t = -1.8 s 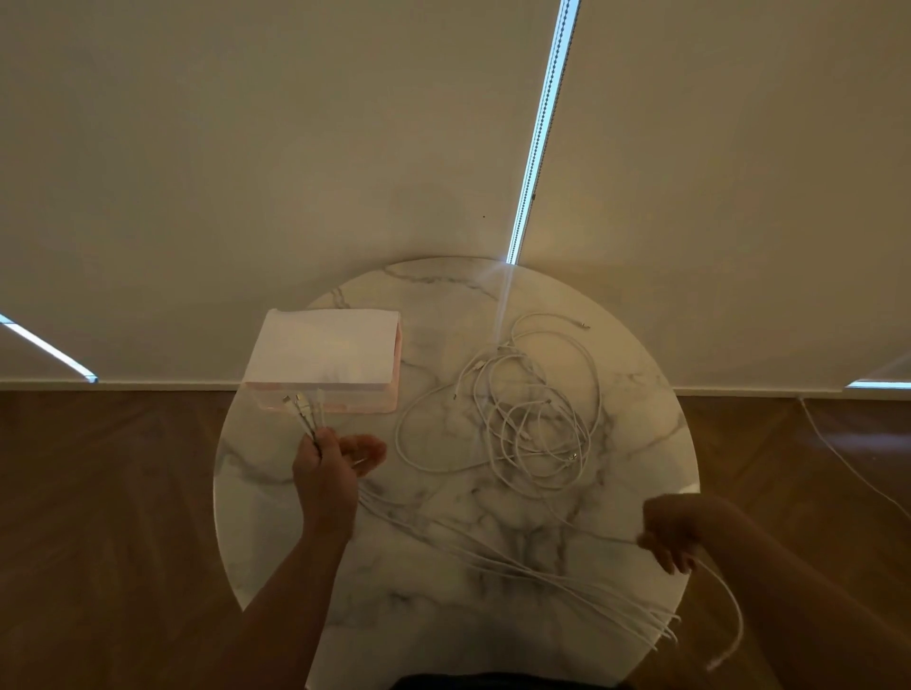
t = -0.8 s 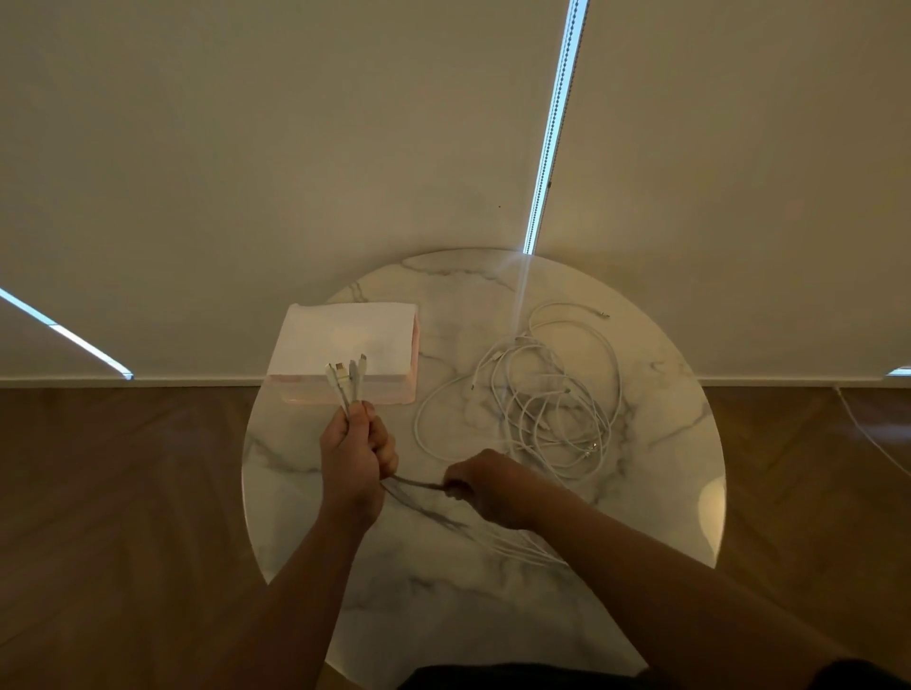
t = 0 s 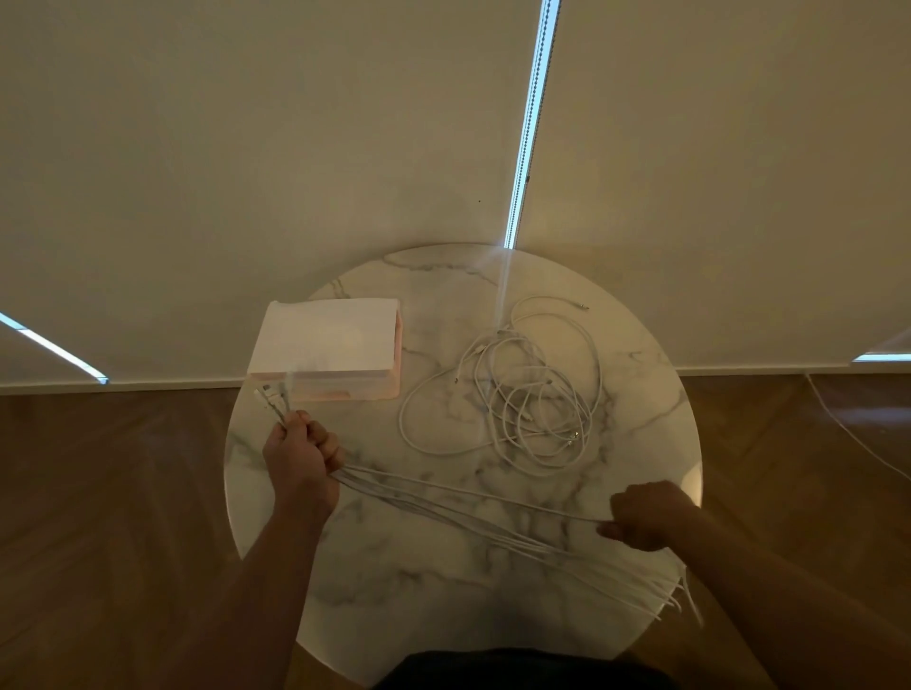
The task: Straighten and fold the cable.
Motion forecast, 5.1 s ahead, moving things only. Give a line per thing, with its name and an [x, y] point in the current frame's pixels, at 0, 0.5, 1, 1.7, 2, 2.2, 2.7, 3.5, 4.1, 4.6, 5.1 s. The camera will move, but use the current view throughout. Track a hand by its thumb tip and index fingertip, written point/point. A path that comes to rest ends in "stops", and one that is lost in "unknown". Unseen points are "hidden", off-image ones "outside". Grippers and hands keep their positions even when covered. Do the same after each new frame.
bundle of white cables: [441, 509] [423, 498] [433, 498] [442, 559] [447, 552] [452, 550] [458, 552] [438, 572] [437, 569] [440, 567] [421, 550]
white cable: [544, 417] [544, 417] [544, 417] [544, 417] [539, 410] [541, 410] [542, 410] [508, 452] [499, 448] [497, 447] [505, 479]
left hand: [298, 412]/[311, 422] [329, 396]/[343, 407] [300, 412]/[313, 423] [356, 445]/[373, 465] [362, 443]/[376, 464] [370, 437]/[389, 459] [383, 434]/[395, 455] [388, 434]/[406, 452] [409, 431]/[423, 457] [405, 427]/[412, 454] [385, 422]/[398, 442]
right hand: [595, 524]/[621, 515] [451, 532]/[449, 456] [528, 530]/[545, 532] [550, 441]/[551, 448] [562, 404]/[568, 403] [577, 410]/[581, 408] [554, 405]/[555, 410] [495, 472]/[476, 487] [422, 479]/[415, 503] [428, 484]/[423, 509] [446, 518]/[464, 563]

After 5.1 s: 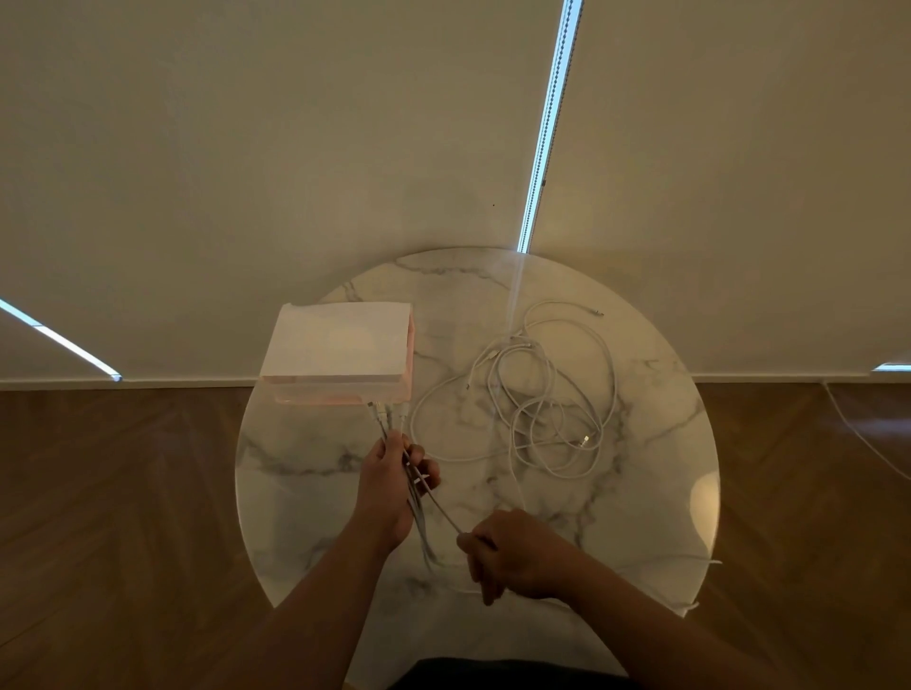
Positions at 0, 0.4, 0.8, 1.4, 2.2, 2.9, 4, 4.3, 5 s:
bundle of white cables: [434, 562] [438, 563] [443, 563] [439, 528] [447, 548] [453, 553] [463, 571] [463, 567] [467, 562]
white cable: [520, 491] [521, 492] [522, 492] [508, 491] [534, 504] [554, 483] [524, 485] [521, 468] [505, 416]
left hand: [399, 430]/[411, 450] [397, 430]/[419, 431] [406, 431]/[412, 435] [389, 415]/[399, 426] [304, 454]/[304, 461] [306, 448]/[309, 458] [421, 426]/[442, 438] [422, 427]/[441, 442] [408, 416]/[433, 433]
right hand: [460, 530]/[478, 577] [457, 516]/[474, 560] [460, 523]/[475, 571] [421, 545]/[430, 535] [560, 508]/[561, 509] [571, 436]/[574, 450] [487, 398]/[478, 395] [503, 389]/[491, 390] [490, 399]/[476, 420]

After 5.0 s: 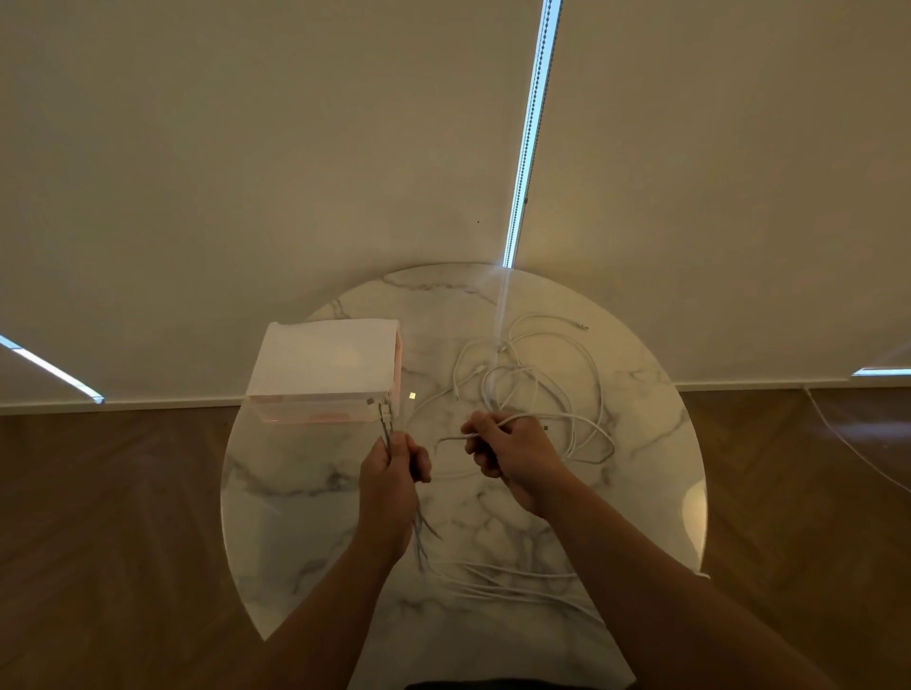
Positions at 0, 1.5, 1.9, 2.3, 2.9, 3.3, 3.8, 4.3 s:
bundle of white cables: [455, 580] [452, 582] [456, 582] [418, 553] [433, 553] [439, 556] [444, 559] [450, 559]
white cable: [491, 431] [553, 535] [552, 498] [552, 487] [501, 521] [550, 525] [571, 531] [524, 553]
left hand: [394, 434]/[419, 450] [345, 450]/[366, 463] [354, 441]/[372, 457] [364, 432]/[382, 447] [295, 446]/[306, 454] [291, 443]/[306, 451] [296, 450]/[306, 457] [313, 441]/[322, 449]
right hand: [475, 414]/[462, 436] [638, 470]/[628, 468] [614, 488]/[624, 482] [427, 541]/[409, 523] [503, 522]/[527, 540] [564, 531]/[608, 556] [600, 541]/[666, 580] [535, 535]/[534, 509]

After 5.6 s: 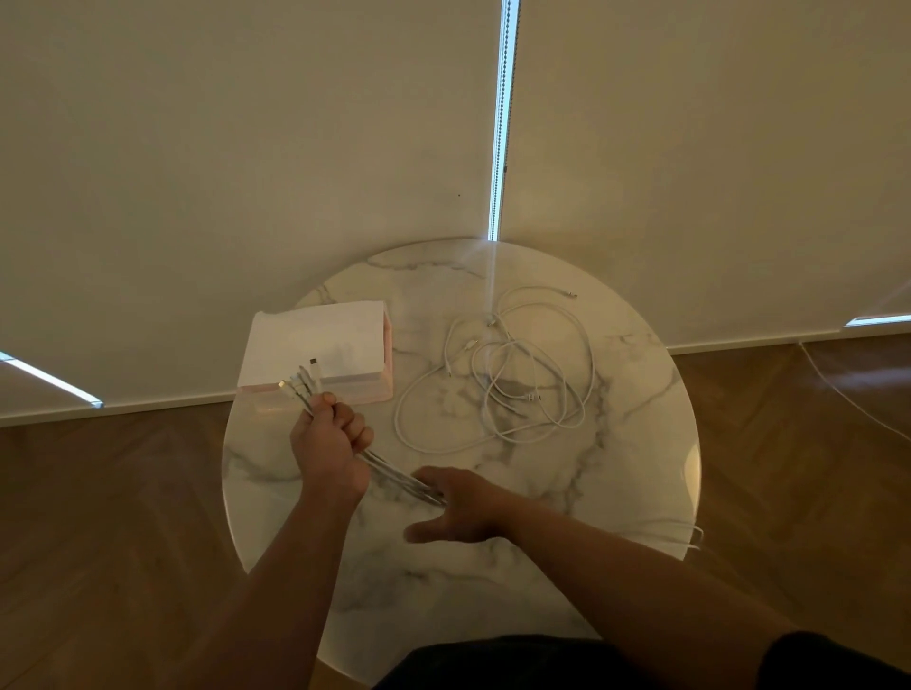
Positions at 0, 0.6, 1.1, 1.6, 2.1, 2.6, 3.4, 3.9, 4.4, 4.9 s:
bundle of white cables: [424, 492] [444, 511] [445, 560] [452, 555] [449, 559] [450, 563] stops
white cable: [522, 373] [522, 373] [522, 373] [509, 373] [489, 385] [485, 396] [511, 414] [520, 413] [524, 446] [523, 468]
left hand: [326, 395]/[337, 402] [309, 442]/[314, 444] [351, 460]/[365, 472] [357, 439]/[377, 450] [374, 435]/[385, 453] [369, 438]/[387, 449] [366, 440]/[382, 449] [368, 436]/[384, 446] [371, 432]/[388, 441] [421, 439]/[440, 446]
right hand: [405, 534]/[413, 495] [538, 535]/[554, 535] [530, 401]/[545, 397] [518, 384]/[506, 394] [489, 415]/[473, 413] [467, 445]/[453, 457] [495, 412]/[487, 430] [509, 358]/[490, 372] [521, 417]/[499, 420] [497, 456]/[481, 456]

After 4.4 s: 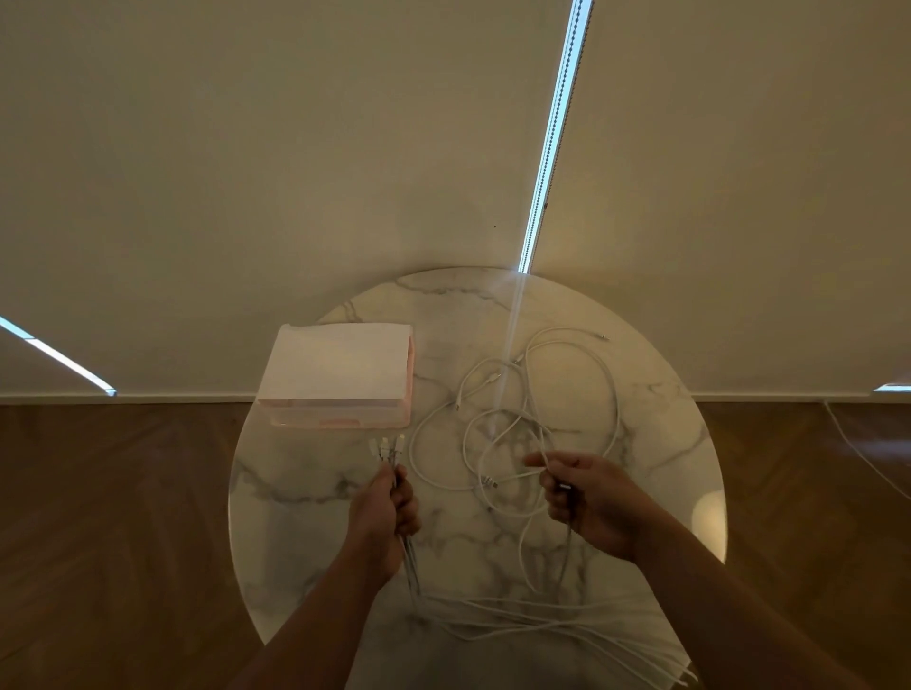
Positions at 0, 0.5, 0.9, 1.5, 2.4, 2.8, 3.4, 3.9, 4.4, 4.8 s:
bundle of white cables: [463, 617] [459, 621] [463, 622] [464, 623] [447, 602] [446, 594] [449, 598] [454, 605] [463, 624] [463, 619]
white cable: [548, 498] [547, 523] [548, 550] [548, 572] [526, 576] [531, 559] [537, 545] [597, 554] [487, 511] [532, 485]
left hand: [390, 464]/[406, 477] [441, 477]/[460, 487] [446, 479]/[471, 485] [446, 479]/[472, 488] [434, 467]/[447, 472] [427, 460]/[433, 463] [363, 466]/[365, 469] [325, 473]/[327, 483] [449, 465]/[463, 487] [377, 462]/[384, 475]
right hand: [548, 467]/[524, 467] [521, 508]/[504, 506] [507, 530]/[492, 531] [496, 544]/[479, 550] [475, 580]/[475, 606] [441, 581]/[455, 557] [496, 570]/[498, 585] [622, 561]/[647, 583] [487, 488]/[494, 513] [547, 493]/[582, 525]

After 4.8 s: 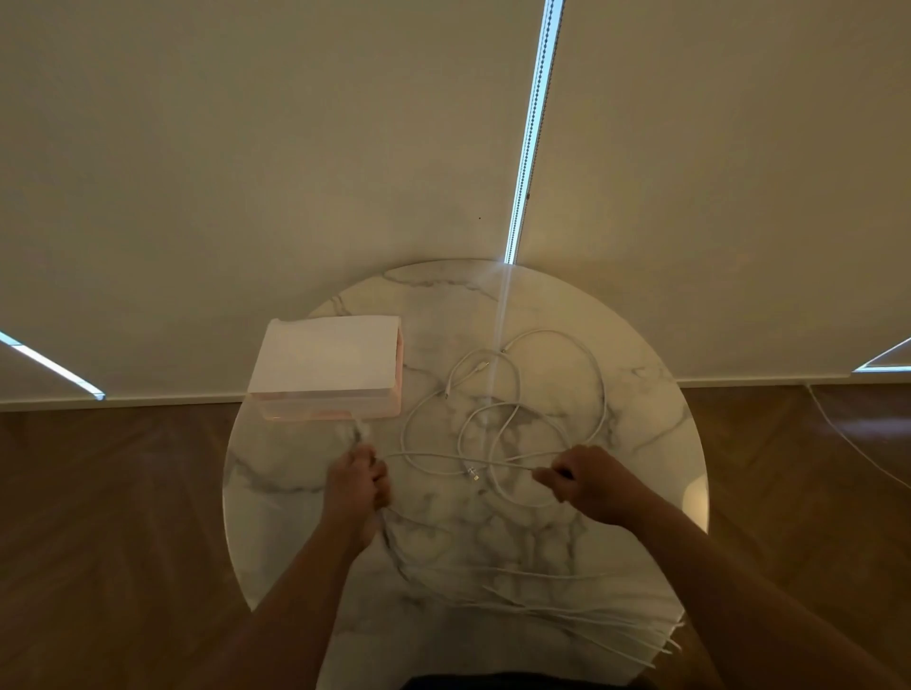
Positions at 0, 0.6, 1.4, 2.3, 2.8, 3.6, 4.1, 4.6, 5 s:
bundle of white cables: [455, 595] [461, 577] [460, 584] [455, 573] [458, 570] [427, 537] [469, 544] [476, 539] [473, 551]
white cable: [520, 465] [547, 499] [556, 531] [503, 490] [520, 506] hidden hidden hidden hidden
left hand: [369, 449]/[375, 460] [340, 457]/[343, 463] [340, 451]/[356, 460] [340, 450]/[346, 456] [336, 455]/[334, 457] [343, 436]/[348, 440] [338, 463]/[336, 475] stops
right hand: [534, 472]/[568, 501] [576, 504]/[615, 519] [675, 580]/[669, 554] [502, 487]/[503, 484] [527, 505]/[575, 524] [428, 566]/[460, 587] [586, 600]/[616, 604] [630, 595]/[657, 591] [592, 588]/[608, 571]

